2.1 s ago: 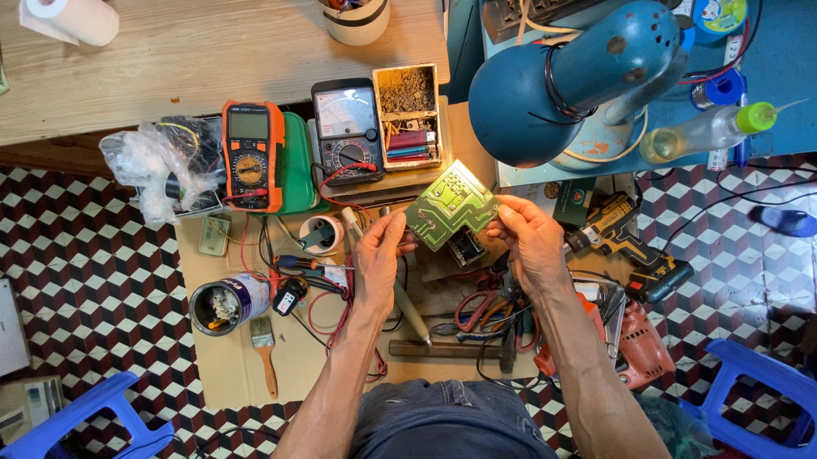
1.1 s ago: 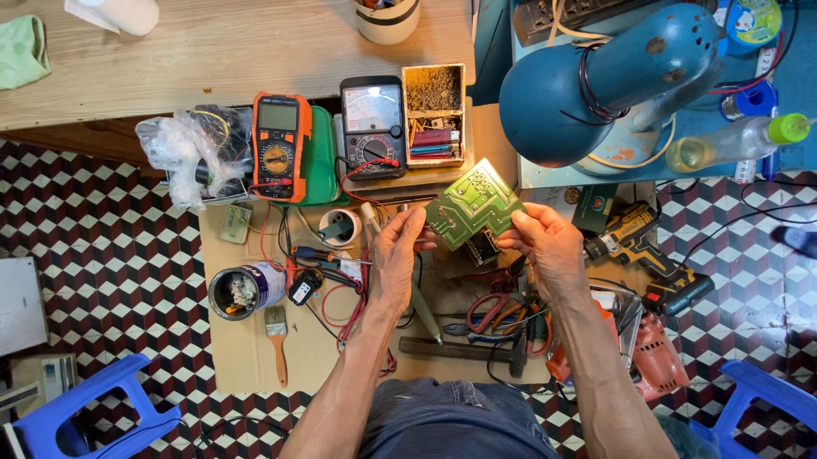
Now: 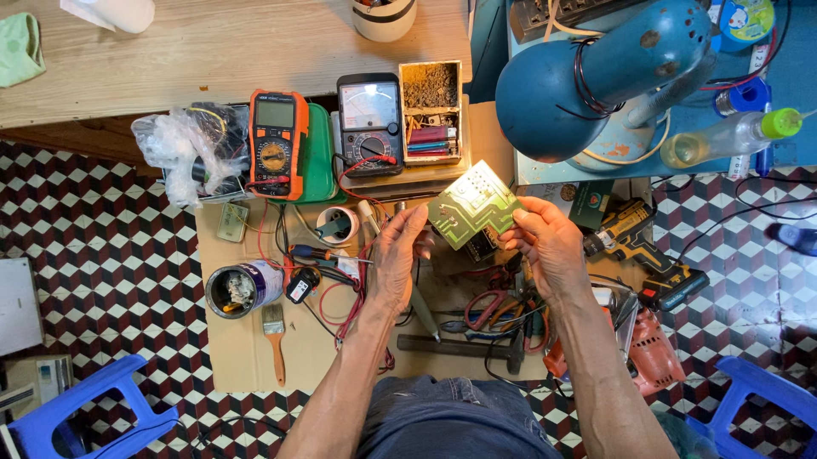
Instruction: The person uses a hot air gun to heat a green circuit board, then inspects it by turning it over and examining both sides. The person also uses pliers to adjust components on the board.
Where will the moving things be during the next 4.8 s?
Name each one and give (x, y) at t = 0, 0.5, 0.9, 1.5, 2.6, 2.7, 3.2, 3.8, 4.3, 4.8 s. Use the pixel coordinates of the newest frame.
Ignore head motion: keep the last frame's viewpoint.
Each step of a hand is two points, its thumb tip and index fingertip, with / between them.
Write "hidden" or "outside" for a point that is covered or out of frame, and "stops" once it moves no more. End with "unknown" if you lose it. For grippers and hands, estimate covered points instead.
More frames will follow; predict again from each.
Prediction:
left hand: (418, 213)/(431, 212) (413, 211)/(426, 209) (409, 211)/(422, 206) (407, 212)/(421, 207) (430, 218)/(438, 216) (437, 218)/(440, 221) (433, 219)/(437, 222) (440, 221)/(443, 232) (397, 208)/(401, 209) (423, 220)/(424, 200)

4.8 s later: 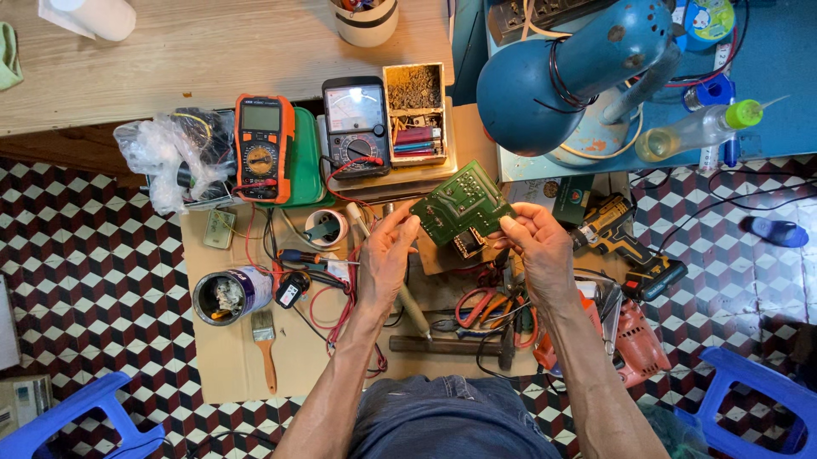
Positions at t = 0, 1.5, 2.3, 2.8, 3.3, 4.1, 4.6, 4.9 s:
green and brown circuit board: (462, 207) (443, 230) (441, 228) (452, 223) (466, 201) (467, 189) (451, 196) (451, 196)
left hand: (410, 221)/(410, 203) (422, 235)/(428, 213) (436, 250)/(429, 212) (446, 247)/(437, 203) (452, 208)/(457, 186) (446, 208)/(462, 172) (455, 176)/(456, 184) (450, 164)/(461, 181)
right hand: (507, 220)/(508, 207) (485, 259)/(488, 242) (480, 264)/(483, 247) (489, 258)/(490, 242) (498, 230)/(494, 215) (502, 195)/(495, 181) (490, 192)/(485, 193) (491, 190)/(488, 199)

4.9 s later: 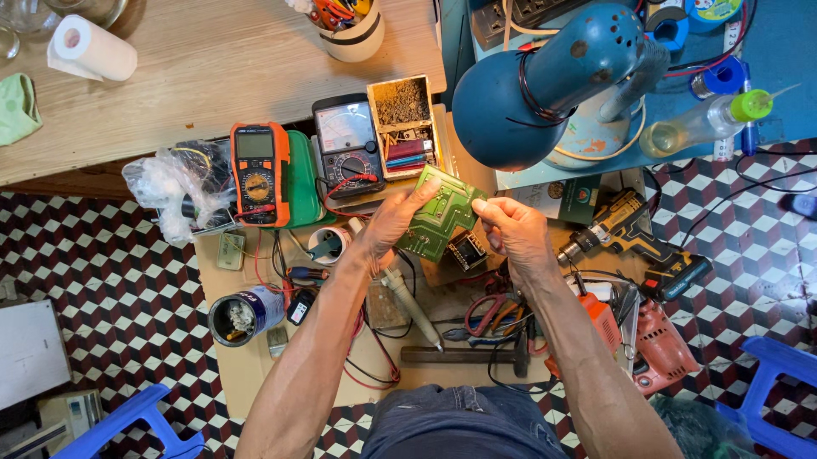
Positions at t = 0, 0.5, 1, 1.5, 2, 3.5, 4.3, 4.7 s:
green and brown circuit board: (439, 213) (442, 215) (444, 218) (448, 218) (453, 217) (453, 224) (444, 213) (464, 198)
left hand: (432, 183)/(449, 196) (415, 175)/(448, 188) (417, 181)/(448, 195) (416, 186)/(436, 198) (428, 208)/(444, 210) (448, 227)/(439, 208) (431, 220)/(417, 189) (425, 205)/(430, 179)
right hand: (479, 204)/(478, 212) (482, 205)/(485, 216) (483, 207)/(485, 218) (488, 208)/(488, 220) (494, 209)/(494, 221) (488, 215)/(488, 223) (469, 244)/(469, 235) (465, 245)/(473, 240)

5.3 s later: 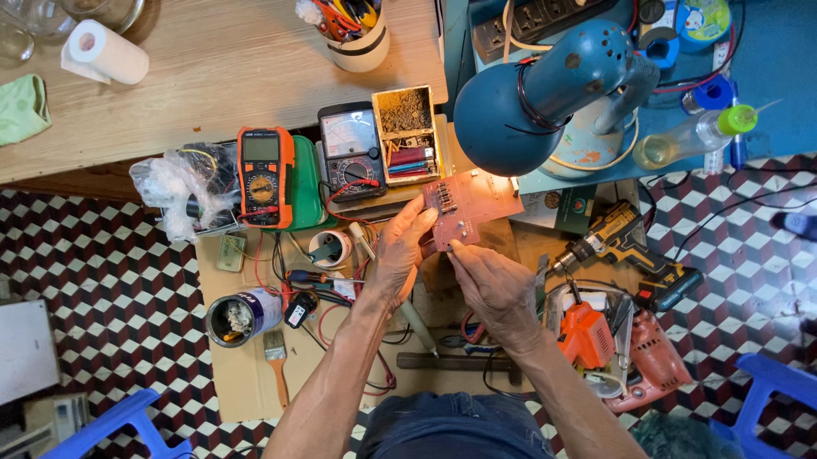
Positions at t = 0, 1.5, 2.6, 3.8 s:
green and brown circuit board: (471, 204) (353, 152) stops
small black transformer: (465, 261) (465, 261) (461, 244) (487, 205)
left hand: (428, 213)/(440, 194) (389, 240)/(401, 237) (468, 269)/(451, 225) (473, 234)/(482, 192)
right hand: (453, 262)/(453, 246) (510, 346)/(506, 333) (552, 326)/(545, 307) (499, 213)/(490, 190)

